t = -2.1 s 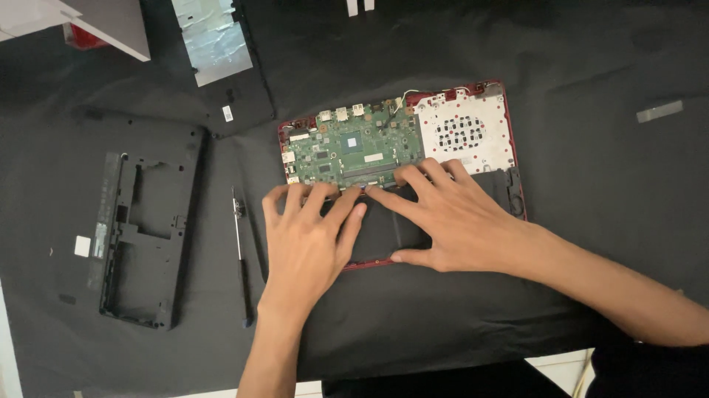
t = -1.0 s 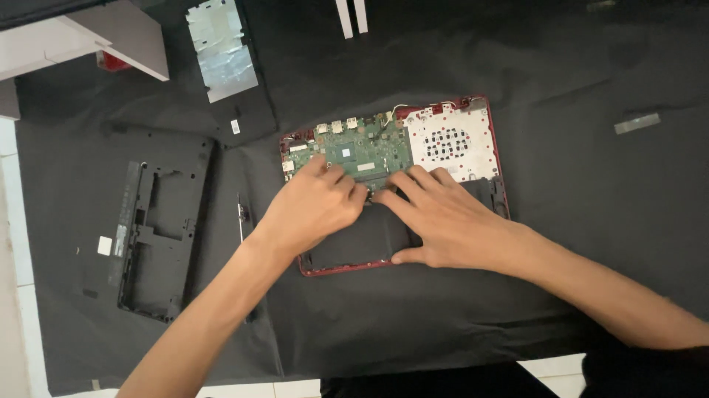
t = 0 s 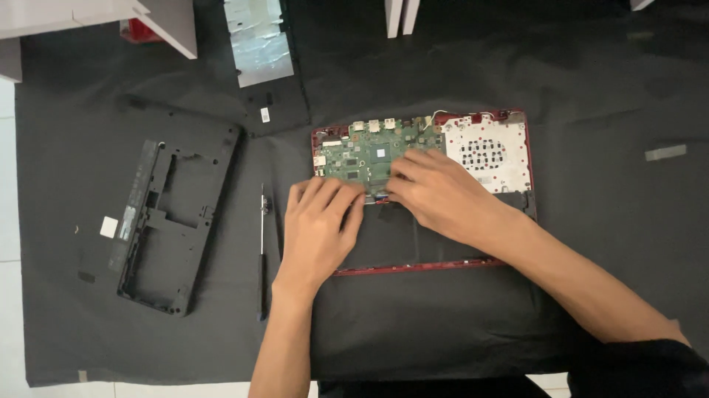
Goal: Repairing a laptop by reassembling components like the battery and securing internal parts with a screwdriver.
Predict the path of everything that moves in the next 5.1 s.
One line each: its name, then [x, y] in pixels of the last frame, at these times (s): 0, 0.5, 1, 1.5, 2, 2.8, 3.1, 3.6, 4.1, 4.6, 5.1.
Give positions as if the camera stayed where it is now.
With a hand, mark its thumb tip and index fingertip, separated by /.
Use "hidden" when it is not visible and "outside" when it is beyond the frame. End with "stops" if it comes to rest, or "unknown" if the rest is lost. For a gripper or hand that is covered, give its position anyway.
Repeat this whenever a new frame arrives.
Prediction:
left hand: [360, 198]/[362, 192] [362, 203]/[371, 188] [358, 197]/[369, 174] [366, 212]/[371, 161] [356, 203]/[362, 162] [359, 201]/[366, 167] [358, 202]/[366, 165] [367, 213]/[368, 160] [378, 207]/[370, 195] [374, 198]/[362, 196] [370, 195]/[364, 192]
right hand: [395, 201]/[394, 192] [391, 202]/[394, 194] [390, 201]/[386, 190] [391, 201]/[385, 189] [390, 198]/[383, 186] [394, 194]/[381, 182] [404, 192]/[381, 164] [402, 193]/[379, 159] [396, 193]/[385, 186] stops

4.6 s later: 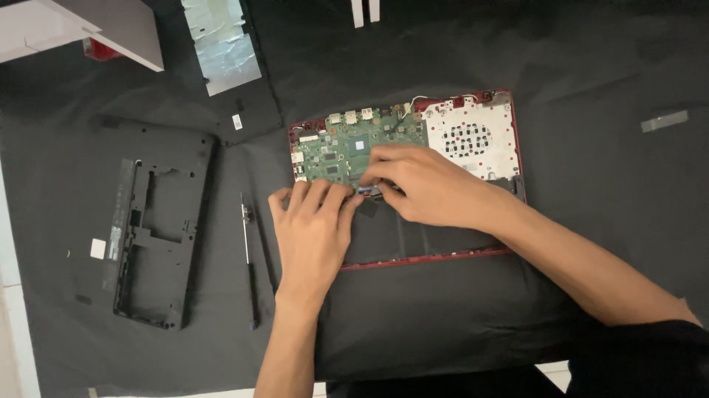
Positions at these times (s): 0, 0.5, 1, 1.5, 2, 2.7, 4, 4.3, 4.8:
left hand: [357, 196]/[345, 195] [353, 193]/[347, 190] [342, 197]/[349, 189] [338, 198]/[348, 177] [342, 194]/[348, 166] [356, 196]/[353, 170] [351, 176]/[359, 163] [349, 172]/[358, 157] [344, 170]/[353, 154]
right hand: [380, 190]/[368, 184] [380, 192]/[367, 187] [384, 189]/[362, 177] [385, 187]/[360, 172] [382, 192]/[359, 169] [378, 197]/[370, 187] [381, 267]/[368, 196] [379, 265]/[376, 192] [383, 255]/[384, 180]

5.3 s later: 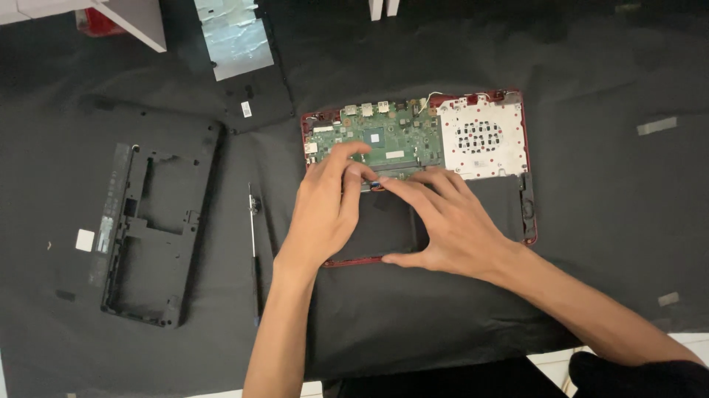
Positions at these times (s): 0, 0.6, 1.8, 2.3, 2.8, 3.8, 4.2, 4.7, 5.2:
black precision screwdriver with blue cap: [256, 259] [256, 259] hidden [243, 263] [324, 211] [319, 194] [321, 193] [316, 192] [254, 204]
tiny black screw: hidden hidden hidden hidden hidden hidden [414, 159] [427, 150] [399, 163]
left hand: [355, 166]/[365, 148] [355, 167]/[365, 149] [310, 165]/[314, 157] [248, 255]/[235, 263] [321, 215]/[318, 210] [316, 199]/[309, 188] [320, 198]/[310, 189] [318, 198]/[309, 187] [247, 212]/[245, 195]
right hand: [391, 263]/[388, 179] [391, 263]/[392, 171] [511, 206]/[515, 157] [500, 198]/[515, 155] [416, 188]/[405, 158] [423, 167]/[429, 145] [427, 160]/[424, 148] [432, 138]/[428, 143] [412, 135]/[407, 140]

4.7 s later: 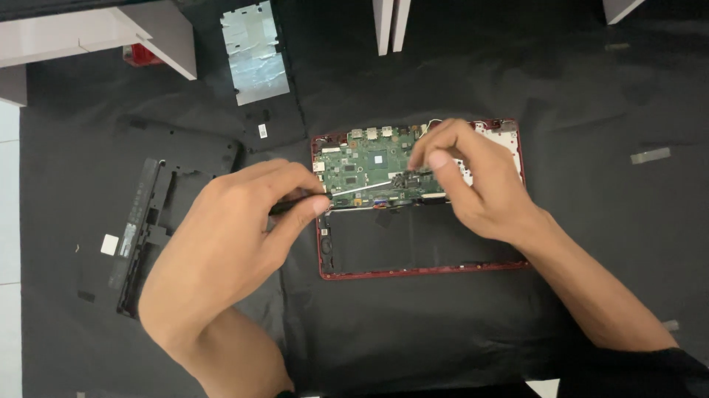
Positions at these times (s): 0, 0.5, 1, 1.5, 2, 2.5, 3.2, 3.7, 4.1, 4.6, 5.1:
black precision screwdriver with blue cap: [321, 197] [267, 205] [285, 209] [294, 204] [291, 206] [288, 220] [270, 202] [283, 190] [291, 193] [288, 209] [312, 217]
tiny black screw: [427, 168] [402, 180] [382, 189] [381, 186] [380, 193] [369, 207] [319, 210] [325, 211] [327, 209] [327, 215] [330, 216]
left hand: [323, 204]/[316, 195] [259, 213]/[258, 199] [281, 215]/[279, 202] [290, 208]/[285, 199] [288, 210]/[284, 200] [283, 229]/[271, 214] [277, 205]/[261, 190] [292, 189]/[277, 180] [299, 194]/[284, 185] [294, 212]/[266, 210] [283, 238]/[279, 225]
right hand: [431, 157]/[428, 161] [414, 155]/[409, 160] [387, 187]/[383, 190] [388, 185]/[385, 190] [385, 194]/[387, 191] [373, 214]/[378, 205] [359, 269]/[347, 206] [358, 279]/[341, 219] stops

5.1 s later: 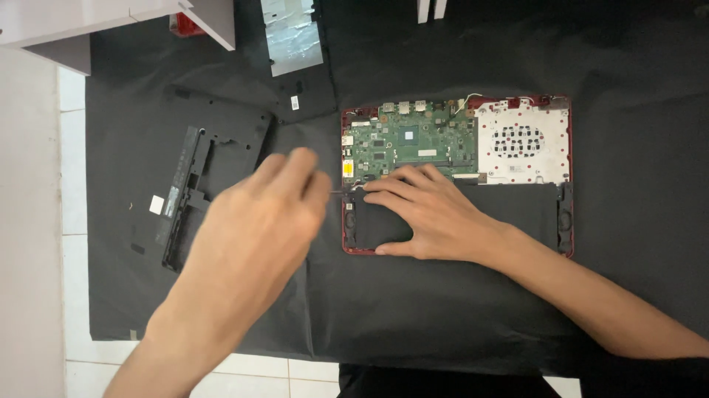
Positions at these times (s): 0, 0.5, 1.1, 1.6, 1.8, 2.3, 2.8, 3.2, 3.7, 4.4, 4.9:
black precision screwdriver with blue cap: [332, 192] [332, 196] hidden hidden hidden hidden hidden hidden [357, 170] [497, 143] [488, 146]
left hand: [303, 213]/[299, 200] [312, 212]/[292, 208] [308, 218]/[302, 198] [312, 216]/[318, 195] [316, 216]/[302, 204] [330, 208]/[302, 189] [304, 215]/[302, 208] [306, 213]/[306, 200] [350, 179]/[341, 170] [489, 133]/[481, 124] [483, 131]/[467, 133]
right hand: [380, 257]/[370, 198] [379, 257]/[370, 199] [378, 256]/[369, 199] [378, 256]/[368, 199] [378, 257]/[368, 200] [376, 257]/[367, 200] [376, 258]/[367, 202] [375, 258]/[367, 201] [454, 219]/[455, 157] [563, 186]/[566, 171] [560, 188]/[567, 175]

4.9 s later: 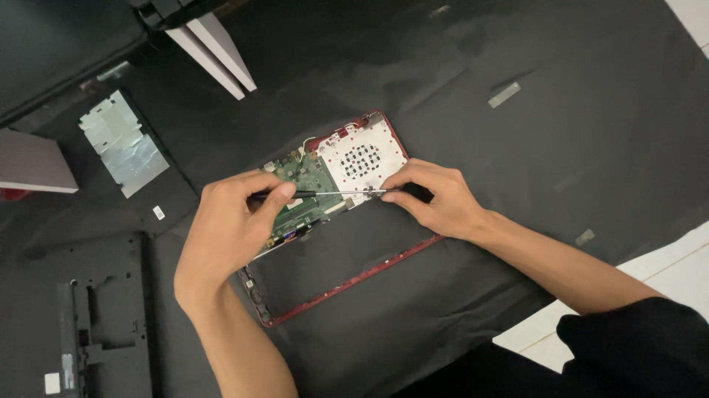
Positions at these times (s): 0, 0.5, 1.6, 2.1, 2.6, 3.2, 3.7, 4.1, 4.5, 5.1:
black precision screwdriver with blue cap: [305, 195] [305, 201] [298, 203] [292, 204] [294, 203] [293, 198] [309, 163] [348, 174] [360, 175] hidden
tiny black screw: hidden hidden [385, 188] [388, 185] [390, 184] [389, 181] [396, 175] [406, 183] [404, 185] hidden
left hand: [290, 186]/[285, 191] [289, 188]/[283, 205] [283, 203]/[274, 210] [275, 202]/[269, 207] [277, 202]/[270, 207] [281, 205]/[272, 198] [288, 157]/[267, 143] [347, 171]/[332, 159] [362, 174]/[347, 161] [393, 203]/[381, 182]
right hand: [388, 196]/[386, 185] [389, 196]/[387, 187] [394, 188]/[395, 180] [398, 181]/[396, 178] [399, 179]/[397, 179] [398, 181]/[396, 179] [404, 174]/[400, 168] [419, 186]/[401, 170] [413, 186]/[400, 180] [411, 191]/[402, 184]

